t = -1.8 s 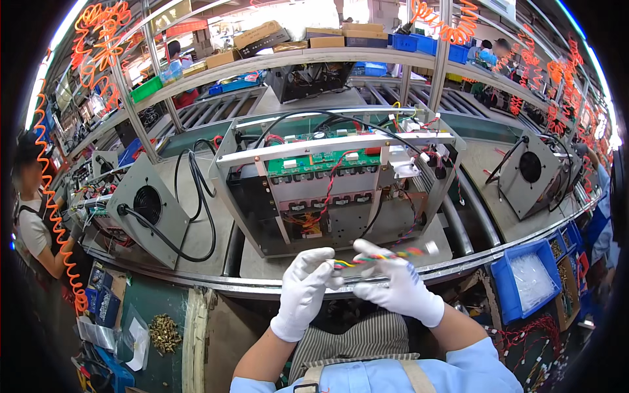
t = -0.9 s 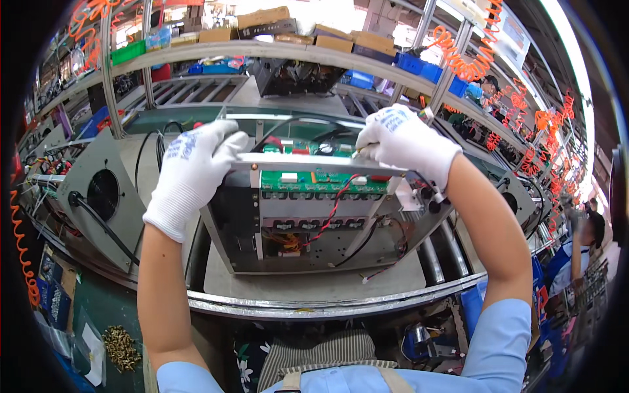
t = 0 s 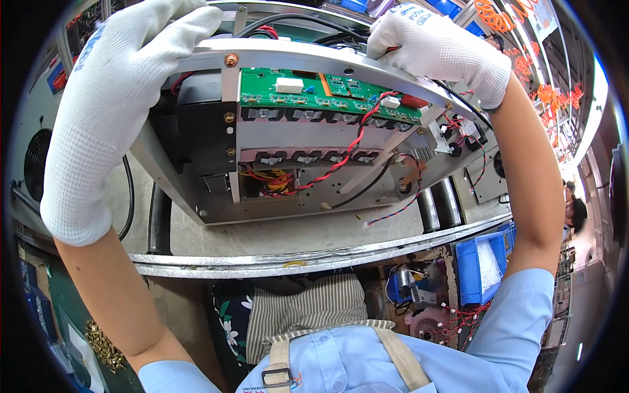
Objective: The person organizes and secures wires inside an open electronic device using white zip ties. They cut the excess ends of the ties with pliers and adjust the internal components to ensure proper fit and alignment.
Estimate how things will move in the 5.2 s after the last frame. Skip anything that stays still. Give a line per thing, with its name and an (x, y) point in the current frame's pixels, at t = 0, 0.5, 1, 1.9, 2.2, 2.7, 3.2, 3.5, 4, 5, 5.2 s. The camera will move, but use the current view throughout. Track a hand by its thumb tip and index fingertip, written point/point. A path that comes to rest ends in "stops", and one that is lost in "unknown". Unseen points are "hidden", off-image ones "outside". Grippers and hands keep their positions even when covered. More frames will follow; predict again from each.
multicolored twisted wire harness: (390, 49) hidden hidden (411, 10) stops
red and black twisted wire: (353, 147) (353, 147) (353, 147) (353, 147) (353, 147) (353, 147) (353, 147) (353, 147) (324, 141) (274, 71) (265, 70)
bunch of white zip ties: hidden hidden hidden (488, 253) (514, 249) (368, 306) (350, 291) (357, 271) (312, 210) (248, 130) (243, 125)
thick black cable: (300, 17) (300, 17) (300, 17) (300, 17) (300, 17) (300, 17) (300, 17) (300, 17) (300, 17) (279, 29) (269, 28)
left hand: (198, 18)/(199, 10) (203, 20)/(197, 25) (192, 9)/outside (105, 142)/(103, 105) (84, 176)/(74, 109) (376, 316)/(376, 297) (356, 306)/(355, 302) (347, 283)/(354, 255) (322, 220)/(330, 212) (270, 114)/(296, 106) (272, 101)/(294, 99)
right hand: (395, 62)/(378, 55) (380, 69)/(376, 59) (472, 193)/(469, 174) (493, 245)/(491, 246) (534, 248)/(535, 243) (383, 301)/(381, 289) (377, 283)/(373, 273) (382, 269)/(375, 262) (340, 158)/(311, 126) (313, 38)/(315, 50) (293, 40)/(301, 56)

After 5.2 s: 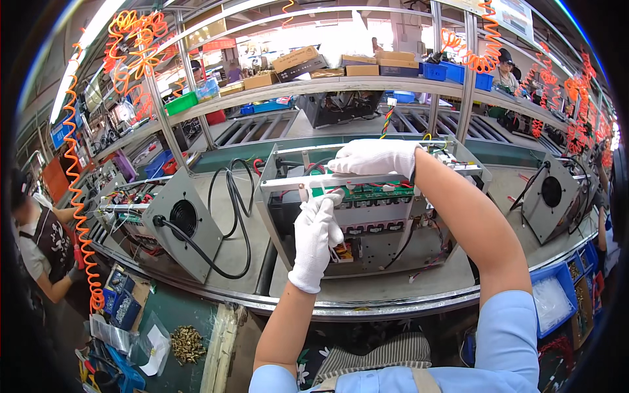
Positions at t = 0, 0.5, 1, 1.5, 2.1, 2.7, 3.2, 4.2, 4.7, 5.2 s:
red and black twisted wire: (322, 187) (314, 170) (317, 168) (316, 169) (320, 170) (325, 178) (317, 170) stops
bunch of white zip ties: (316, 212) (322, 215) (327, 215) (324, 210) (325, 209) (323, 206) (318, 204) (342, 202) (331, 193) (323, 194)
left hand: (327, 200)/(340, 198) (316, 192)/(326, 186) (321, 193)/(333, 185) (312, 190)/(321, 183) (319, 187)/(327, 179) (315, 178)/(325, 172) (312, 180)/(320, 172) (355, 188)/(363, 186) (351, 188)/(354, 185) (343, 189)/(347, 195)
right hand: (332, 169)/(344, 174) (330, 163)/(326, 155) (334, 154)/(333, 148) (328, 154)/(334, 153) (337, 170)/(348, 171) (332, 171)/(349, 177) (349, 187)/(345, 171) (352, 179)/(349, 175) (356, 183)/(343, 172) (356, 182)/(342, 170)

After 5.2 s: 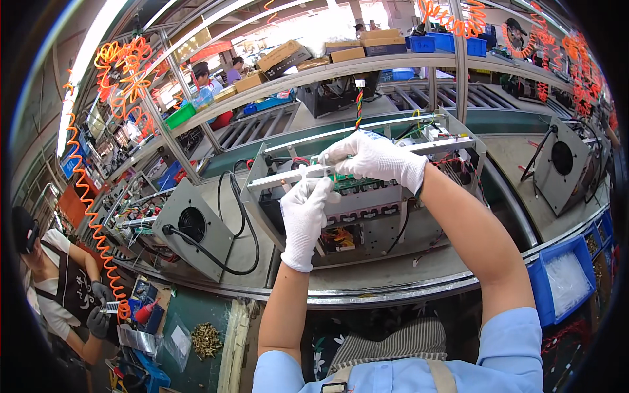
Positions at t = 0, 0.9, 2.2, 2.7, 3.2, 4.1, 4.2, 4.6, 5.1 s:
red and black twisted wire: (300, 162) hidden (300, 208) stops
bunch of white zip ties: (307, 187) (294, 164) (360, 302) (350, 275) (295, 252) (314, 260) (315, 260) (315, 260) (320, 262)
wide white zip tie: (322, 169) (327, 160) (331, 194) stops
thin white zip tie: hidden hidden (367, 295) (366, 269) (346, 235) (331, 233) (332, 234) (338, 234) (330, 236)
left hand: (324, 180)/(331, 184) (319, 166)/(322, 163) (368, 306)/(376, 305) (347, 281)/(354, 263) (302, 247)/(308, 243) (306, 239)/(312, 239) stops
right hand: (339, 171)/(326, 161) (333, 173)/(325, 171) (367, 297)/(366, 293) (382, 258)/(382, 261) (373, 237)/(372, 234) (352, 238)/(354, 237) (353, 237)/(355, 236) (361, 236)/(363, 236) (346, 238)/(348, 237)

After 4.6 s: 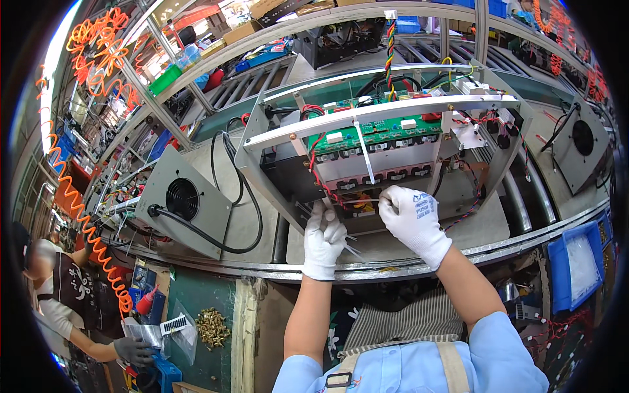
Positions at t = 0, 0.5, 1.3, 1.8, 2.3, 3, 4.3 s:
bunch of white zip ties: (329, 230) (334, 231) (314, 202) (312, 207) (313, 207) (341, 223) (339, 217)
thin white zip tie: (360, 200) (348, 201) (329, 208) (331, 212) (330, 210) (328, 206) (328, 206)
left hand: (316, 206)/(323, 202) (319, 205)/(325, 202) (329, 213)/(327, 205) (324, 215)/(323, 212) (326, 212)/(321, 209) (336, 236)/(339, 220) (346, 218)/(347, 216)
right hand: (385, 202)/(388, 202) (367, 204)/(370, 203) (341, 214)/(336, 209) (337, 212)/(339, 206) (339, 222)/(335, 215) (365, 264)/(365, 239) (356, 196)/(346, 190)

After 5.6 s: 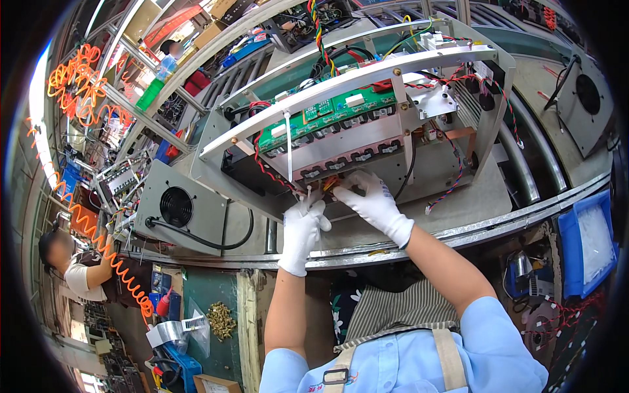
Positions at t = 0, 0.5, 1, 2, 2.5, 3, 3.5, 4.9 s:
bunch of white zip ties: (310, 204) (307, 205) (303, 206) (315, 208) (316, 203) (326, 190) (319, 183) (323, 190)
thin white zip tie: (331, 193) (326, 187) (315, 194) (328, 188) (327, 183) (343, 188) (341, 189) (343, 214)
left hand: (322, 201)/(325, 192) (319, 208)/(320, 196) (314, 209)/(315, 197) (323, 195)/(327, 188) (324, 194)/(327, 191) (335, 191)/(334, 181) (330, 191)/(337, 183) (331, 183)/(326, 186)
right hand: (338, 192)/(345, 184) (324, 190)/(328, 175) (322, 195)/(319, 190) (342, 200)/(334, 181) (335, 186)/(334, 180) (350, 183)/(349, 182) (352, 185)/(348, 180) (352, 208)/(347, 203)

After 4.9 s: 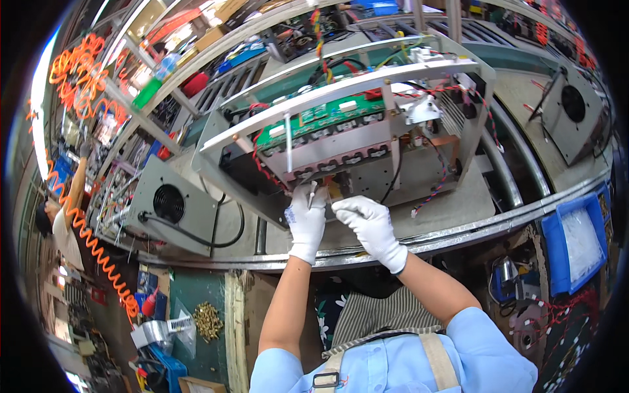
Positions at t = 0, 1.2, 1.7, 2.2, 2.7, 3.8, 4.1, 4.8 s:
bunch of white zip ties: (312, 195) (301, 262) (328, 276) (214, 353) hidden hidden hidden hidden
thin white zip tie: (331, 216) (343, 204) stops
small bunch of thin white zip ties: hidden hidden hidden hidden (203, 391) (355, 276) (390, 281) (409, 168)
left hand: (320, 188)/(315, 191) (294, 237)/(312, 230) (321, 259)/(340, 262) (215, 361)/(218, 358) (206, 386)/(205, 391) (340, 276)/(339, 268) (384, 281)/(388, 271) (431, 161)/(431, 164)
right hand: (340, 212)/(335, 206) (369, 275)/(357, 285) (436, 231)/(430, 222) (416, 233)/(408, 228) (415, 236)/(406, 231) (364, 280)/(358, 283) (404, 270)/(398, 268) (423, 224)/(413, 223)

